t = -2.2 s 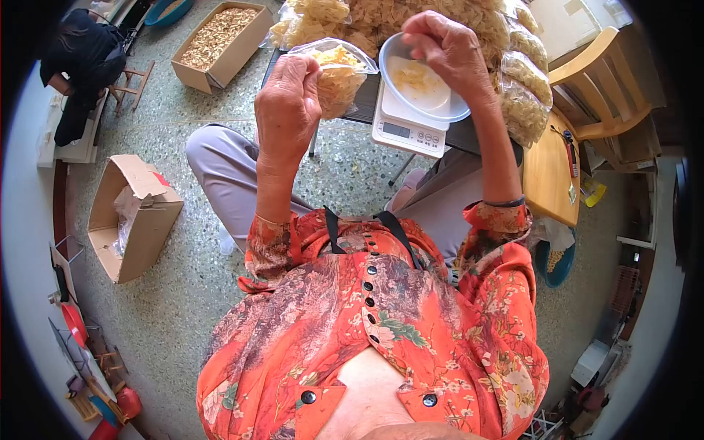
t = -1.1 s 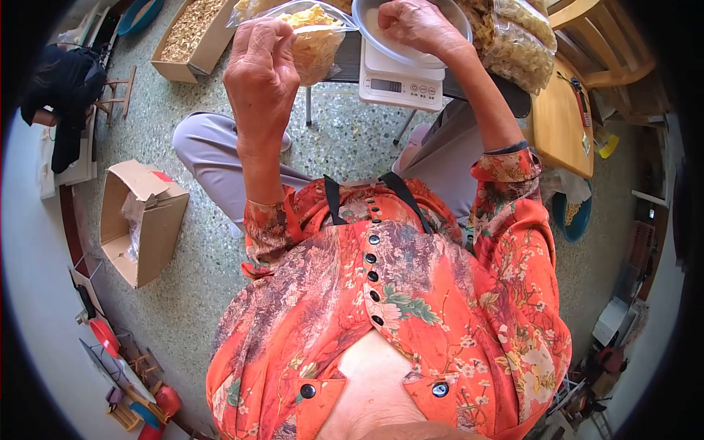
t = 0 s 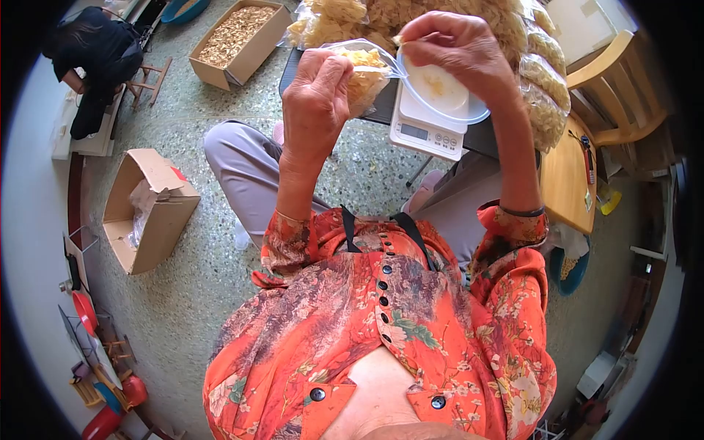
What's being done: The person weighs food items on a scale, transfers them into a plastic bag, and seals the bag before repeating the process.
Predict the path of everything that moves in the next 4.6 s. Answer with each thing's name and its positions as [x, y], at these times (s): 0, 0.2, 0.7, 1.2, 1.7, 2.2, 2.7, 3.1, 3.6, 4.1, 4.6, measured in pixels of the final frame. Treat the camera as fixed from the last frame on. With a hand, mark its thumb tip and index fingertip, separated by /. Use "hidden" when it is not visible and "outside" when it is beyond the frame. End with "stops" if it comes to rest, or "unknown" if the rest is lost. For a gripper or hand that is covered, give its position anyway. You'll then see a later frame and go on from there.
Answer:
pinch of small yellow food scraps: [398, 41] [350, 54] hidden hidden hidden hidden hidden hidden hidden hidden hidden
left hand: [348, 71]/[348, 66] [349, 70]/[348, 64] [343, 69]/[341, 66] [333, 68]/[331, 66] [338, 71]/[337, 64] [341, 71]/[341, 69] [343, 72]/[342, 69] [343, 68]/[341, 66] [354, 72]/[353, 65] [344, 66]/[342, 62] [338, 67]/[336, 64]
right hand: [406, 48]/[404, 39] [360, 61]/[358, 49] [359, 55]/[356, 53] [444, 41]/[445, 32] [457, 86]/[448, 73] [435, 95]/[430, 79] [434, 83]/[430, 80] [431, 79]/[430, 76] [384, 47]/[379, 41] [372, 57]/[365, 49] [513, 169]/[522, 185]

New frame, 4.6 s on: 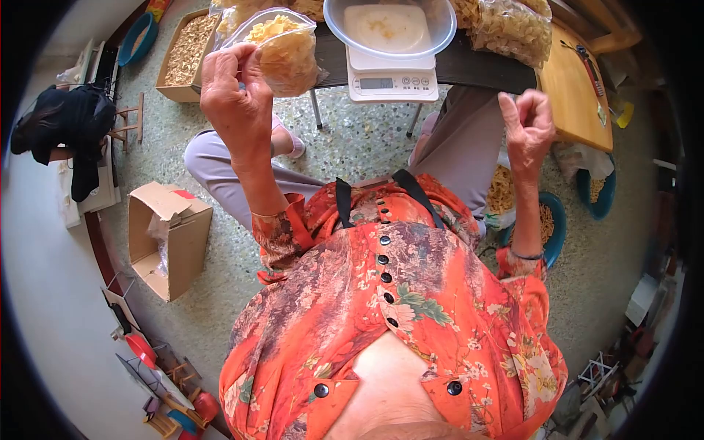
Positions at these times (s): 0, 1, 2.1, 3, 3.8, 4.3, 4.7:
clear zip bag of yellow dried food: [282, 53] [243, 55] [213, 67] [217, 90] [214, 72] [213, 69] [220, 65]
left hand: [256, 51]/[253, 49] [209, 52]/[203, 52] [186, 72]/[183, 72] [189, 89]/[186, 88] [190, 70]/[183, 70] [186, 69]/[179, 69] [193, 64]/[185, 65]
right hand: [502, 94]/[518, 110] [493, 183]/[506, 175] [496, 178]/[504, 163] [487, 208]/[495, 197] [482, 200]/[486, 189] [492, 188]/[494, 182] [482, 191]/[486, 187]

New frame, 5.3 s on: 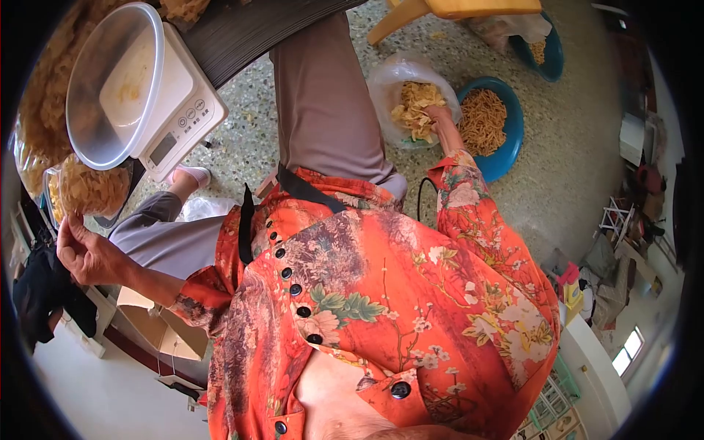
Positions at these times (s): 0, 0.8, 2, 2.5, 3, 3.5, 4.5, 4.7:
clear zip bag of yellow dried food: [88, 189] [92, 199] [103, 195] [110, 178] [106, 195] [101, 180] [107, 174] [108, 174]
large handful of yellow dried strips: [418, 109] [416, 113] [452, 56] outside [138, 79] [154, 43] [160, 78] [170, 65]
left hand: [71, 216]/[69, 217] [81, 219]/[76, 219] [93, 206]/[88, 204] [93, 187]/[88, 182] [91, 201]/[87, 197] [91, 188]/[85, 184] [92, 185]/[88, 182] unknown
right hand: [420, 108]/[429, 109] [427, 121]/[428, 114] [462, 63]/[460, 29] outside [102, 50]/[103, 29] [127, 43]/[120, 28] [136, 77]/[111, 69] [145, 64]/[113, 61]

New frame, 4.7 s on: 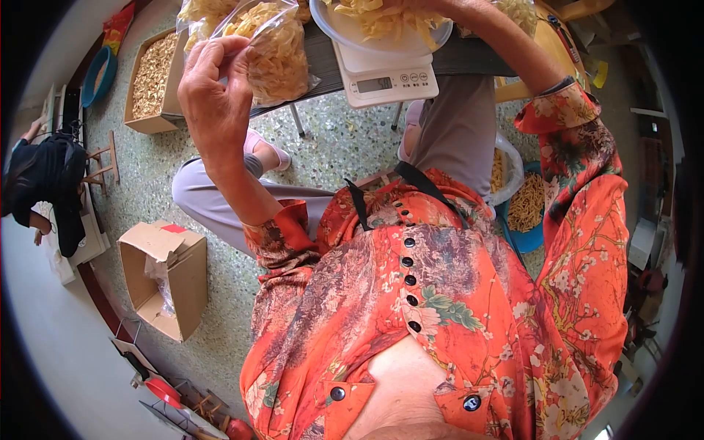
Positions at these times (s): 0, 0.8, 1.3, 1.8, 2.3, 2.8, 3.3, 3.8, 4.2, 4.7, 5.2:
large handful of yellow dried strips: [385, 15] [368, 19] [365, 21] [366, 20] [369, 17] [370, 9] [370, 9] [370, 9] [358, 24] [362, 30] [375, 3]
right hand: outside outside [382, 16]/outside [387, 18]/outside [401, 5]/outside outside outside outside [340, 2]/outside [343, 40]/[334, 23] outside

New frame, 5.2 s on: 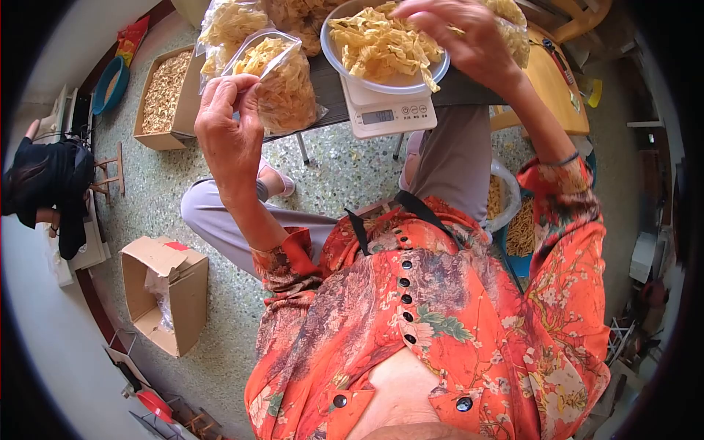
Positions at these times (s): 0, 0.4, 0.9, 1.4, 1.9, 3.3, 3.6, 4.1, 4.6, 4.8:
clear zip bag of yellow dried food: [277, 81] [275, 78] [272, 78] [266, 84] [265, 88] [258, 65] [257, 65] [258, 68] [251, 70] [248, 73]
left hand: [256, 85]/[254, 80] [254, 85]/[253, 78] [252, 85]/[250, 80] [245, 87]/[244, 81] [225, 90]/[218, 81] [243, 69]/[226, 70] [239, 71]/[224, 69] [242, 74]/[228, 70] [236, 71]/[228, 69] [232, 75]/[225, 74]
right hand: [414, 31]/[405, 25] [456, 35]/[453, 34] [413, 9]/[413, 8] [476, 46]/[472, 37] [516, 190]/[514, 189] [504, 208]/[508, 202] [508, 199]/[511, 195] [502, 198]/[510, 185] [491, 202]/[493, 193] [497, 204]/[500, 197]

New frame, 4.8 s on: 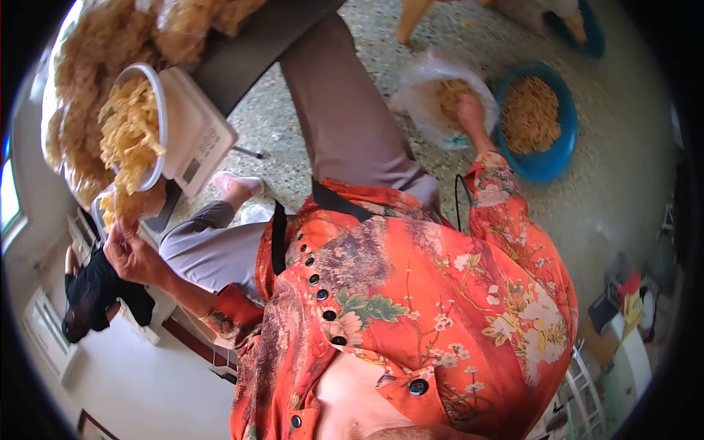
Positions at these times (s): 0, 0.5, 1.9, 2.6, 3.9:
clear zip bag of yellow dried food: [130, 205] [134, 207] [150, 212] [136, 215] [133, 227]
left hand: [122, 220]/[119, 220] [129, 223]/[125, 223] [140, 217]/[133, 218] [141, 218]/[135, 222] [149, 232]/[140, 237]
right hand: [453, 104]/[453, 95] [452, 91]/[451, 85] [118, 155]/[115, 143] [116, 124]/[117, 101] [83, 129]/[94, 107]

